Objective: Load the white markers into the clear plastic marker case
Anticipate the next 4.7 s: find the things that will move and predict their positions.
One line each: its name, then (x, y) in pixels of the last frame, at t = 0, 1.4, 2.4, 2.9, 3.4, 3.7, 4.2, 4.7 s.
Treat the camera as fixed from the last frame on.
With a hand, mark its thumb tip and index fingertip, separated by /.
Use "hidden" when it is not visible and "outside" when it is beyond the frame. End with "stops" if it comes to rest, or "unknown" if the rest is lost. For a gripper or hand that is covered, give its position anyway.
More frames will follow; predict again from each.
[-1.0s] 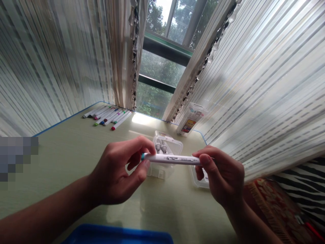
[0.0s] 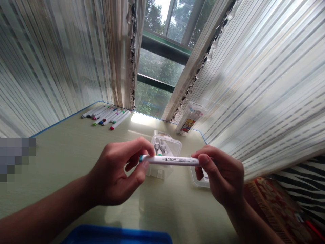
white marker with teal ends: (173, 161) (172, 168) (173, 171) (173, 173) (181, 208) (184, 189) (181, 178) (178, 176)
left hand: (145, 161)/(151, 162) (144, 165)/(152, 168) (146, 167)/(153, 171) (147, 169)/(153, 175) (149, 168)/(153, 176) (152, 173)/(152, 182) (159, 190)/(155, 192) (158, 183)/(155, 183)
right hand: (198, 155)/(192, 162) (193, 159)/(189, 172) (192, 161)/(189, 173) (192, 161)/(189, 174) (186, 163)/(185, 175) (197, 152)/(196, 168) (202, 155)/(202, 169) (197, 154)/(194, 169)

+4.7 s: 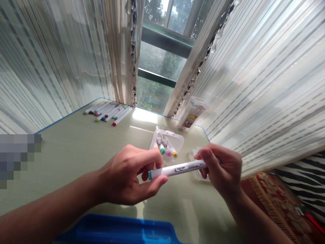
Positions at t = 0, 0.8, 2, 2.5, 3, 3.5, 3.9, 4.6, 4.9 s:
white marker with teal ends: (180, 169) (181, 160) (183, 160) (186, 161) (184, 162) (184, 160) (189, 161) (210, 155) (205, 155)
left hand: (161, 176)/(157, 176) (160, 165)/(158, 164) (163, 166)/(159, 167) (164, 169)/(159, 169) (163, 169)/(159, 170) (163, 167)/(160, 168) (161, 161)/(160, 161) (154, 151)/(159, 153) (153, 151)/(159, 155)
right hand: (199, 147)/(196, 163) (200, 150)/(196, 158) (208, 157)/(200, 155) (209, 161)/(201, 157) (208, 160)/(200, 157) (214, 159)/(200, 152) (222, 172)/(214, 161) (240, 160)/(239, 158) (217, 163)/(224, 157)

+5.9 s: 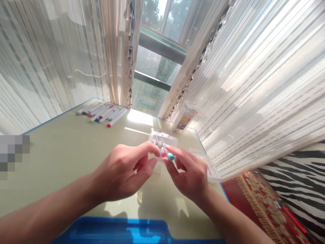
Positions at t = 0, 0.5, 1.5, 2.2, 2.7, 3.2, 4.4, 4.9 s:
white marker with red ends: (117, 118) (117, 118) (117, 118) (117, 118) (117, 118) (119, 116) (126, 116) (178, 140)
left hand: (151, 159)/(159, 161) (151, 161)/(158, 161) (147, 153)/(152, 159) (152, 168)/(153, 176) (143, 146)/(143, 154) (124, 131)/(121, 124) (122, 118)/(119, 116) (148, 143)/(145, 137)
right hand: (167, 157)/(165, 150) (168, 159)/(165, 147) (180, 160)/(174, 159) (178, 164)/(172, 166) (178, 164)/(173, 167) (181, 164)/(175, 167) (178, 156)/(173, 159) (210, 166)/(199, 139)

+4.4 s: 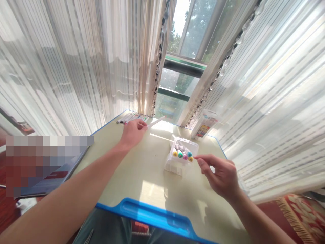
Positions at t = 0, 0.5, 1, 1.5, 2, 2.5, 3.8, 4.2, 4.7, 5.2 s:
white marker with red ends: (153, 123) (201, 143) (196, 151) (200, 153) (199, 152) (197, 151) (196, 152) (196, 154) (194, 152) (195, 150)
left hand: (149, 125)/(147, 123) (175, 145)/(174, 139) (180, 151)/(180, 149) (179, 154)/(179, 154) (173, 149)/(179, 153) (168, 148)/(178, 150) (176, 150)/(177, 152) (178, 155)/(176, 156) (177, 152)/(179, 155) (177, 149)/(179, 151)
right hand: (200, 159)/(195, 162) (231, 167)/(220, 144) (222, 156)/(214, 153) (222, 158)/(217, 152) (221, 157)/(216, 152) (220, 156)/(213, 152) (216, 157)/(213, 153) (207, 160)/(210, 157) (222, 152)/(212, 153) (220, 152)/(215, 153)

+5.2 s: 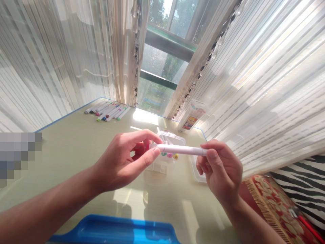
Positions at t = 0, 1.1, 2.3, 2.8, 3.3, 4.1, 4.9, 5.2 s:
white marker with red ends: (181, 150) (180, 149) (183, 148) (181, 150) (179, 156) (177, 151) (177, 142) (175, 145)
left hand: (158, 148)/(161, 149) (157, 143)/(162, 151) (157, 147)/(162, 148) (159, 155)/(159, 150) (163, 167)/(164, 158) (157, 154)/(158, 150) (152, 132)/(151, 132) (151, 132)/(151, 134)
right hand: (210, 149)/(203, 150) (209, 149)/(202, 148) (207, 150)/(204, 147) (199, 153)/(195, 149) (192, 155)/(187, 154) (194, 152)/(188, 152) (196, 154)/(196, 149) (197, 166)/(198, 155)

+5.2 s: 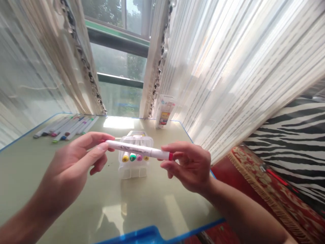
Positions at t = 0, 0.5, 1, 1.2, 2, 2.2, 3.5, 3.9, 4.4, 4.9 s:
white marker with red ends: (138, 150) (147, 152) (142, 149) (139, 150) (144, 152) (157, 151) (147, 157) (147, 155) (144, 151) (145, 151)
right hand: (159, 166)/(160, 154) (160, 168)/(166, 158) (169, 152)/(169, 145) (170, 150)/(168, 144) (167, 154)/(165, 147) (182, 153)/(182, 145) (154, 174)/(143, 172) (148, 165)/(144, 165) (146, 160)/(146, 157) (145, 159)/(145, 152)

